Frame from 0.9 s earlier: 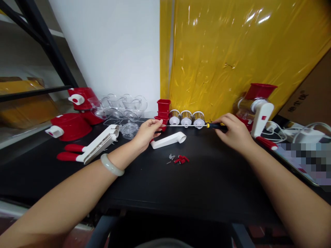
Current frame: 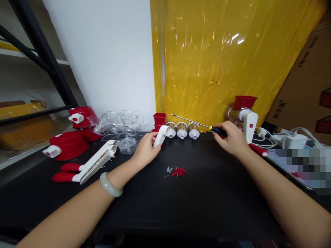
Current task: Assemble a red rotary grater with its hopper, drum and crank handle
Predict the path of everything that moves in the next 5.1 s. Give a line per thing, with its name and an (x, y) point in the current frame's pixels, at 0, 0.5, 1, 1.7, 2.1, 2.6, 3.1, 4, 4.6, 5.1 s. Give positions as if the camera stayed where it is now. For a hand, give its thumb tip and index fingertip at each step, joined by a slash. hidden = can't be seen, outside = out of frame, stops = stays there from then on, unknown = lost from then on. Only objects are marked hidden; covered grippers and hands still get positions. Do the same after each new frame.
white crank handle with red grip: (161, 136) (150, 132) (151, 134) (152, 134) stops
black and yellow screwdriver: (205, 126) (199, 133) (198, 135) stops
left hand: (161, 145)/(160, 136) (156, 138)/(149, 132) (156, 138)/(151, 128) stops
right hand: (215, 134)/(214, 129) (209, 139)/(207, 135) (208, 142)/(205, 137) stops

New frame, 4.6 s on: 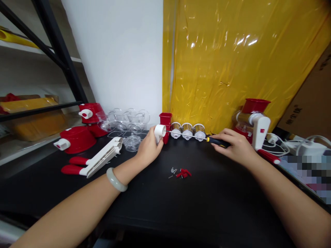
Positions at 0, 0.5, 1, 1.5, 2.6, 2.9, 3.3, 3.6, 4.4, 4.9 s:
right hand: (214, 144)/(211, 139) (214, 145)/(211, 139) (214, 142)/(217, 129) (223, 134)/(225, 123) (229, 131)/(227, 127) (228, 134)/(227, 127) (227, 134)/(226, 128) (226, 133)/(225, 129) (227, 130)/(223, 129) (232, 132)/(230, 123)

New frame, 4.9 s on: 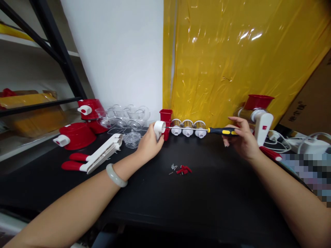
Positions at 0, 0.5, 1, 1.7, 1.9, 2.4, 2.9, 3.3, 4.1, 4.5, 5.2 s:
right hand: (233, 129)/(231, 120) (228, 129)/(230, 119) (229, 125)/(225, 122) (228, 130)/(229, 120) (227, 129)/(228, 120) (227, 127)/(226, 121) (231, 125)/(226, 121) (233, 130)/(228, 122) (231, 128)/(226, 121) (232, 124)/(224, 122) (230, 128)/(228, 119)

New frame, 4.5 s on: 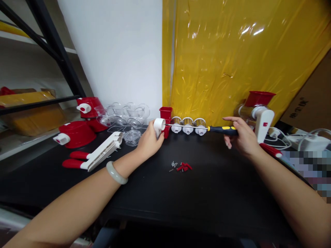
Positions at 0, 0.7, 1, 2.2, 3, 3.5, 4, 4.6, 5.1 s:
white crank handle with red grip: (158, 128) (158, 128) (158, 132) (156, 139) stops
left hand: (163, 134)/(157, 122) (162, 132)/(160, 117) (163, 133)/(161, 121) (165, 139)/(161, 134) (164, 142)/(162, 136) (164, 141)/(162, 135) (164, 141)/(162, 135) (164, 141)/(160, 136) (167, 140)/(161, 136)
right hand: (232, 121)/(224, 119) (231, 125)/(229, 116) (230, 123)/(227, 117) (226, 122)/(222, 122) (226, 126)/(226, 120) (225, 123)/(224, 124) (228, 127)/(227, 120) (225, 124)/(223, 125) (225, 129)/(225, 123)

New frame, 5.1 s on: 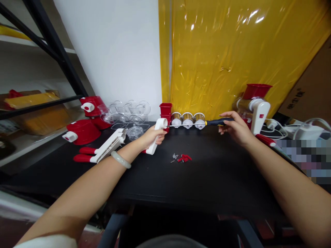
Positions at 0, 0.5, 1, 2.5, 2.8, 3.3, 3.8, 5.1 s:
right hand: (222, 121)/(222, 116) (222, 117)/(219, 118) (221, 120)/(222, 117) (220, 120)/(222, 125) (220, 119)/(223, 129) (221, 124)/(223, 120) (220, 120)/(222, 126) (220, 118)/(224, 128)

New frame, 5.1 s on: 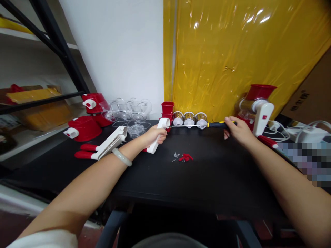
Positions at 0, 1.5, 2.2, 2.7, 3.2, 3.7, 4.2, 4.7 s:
right hand: (223, 118)/(226, 129) (223, 121)/(222, 120) (223, 118)/(224, 126) (221, 121)/(225, 122) (223, 118)/(224, 127) (222, 121)/(225, 121) (223, 119)/(225, 129) (221, 123)/(223, 120)

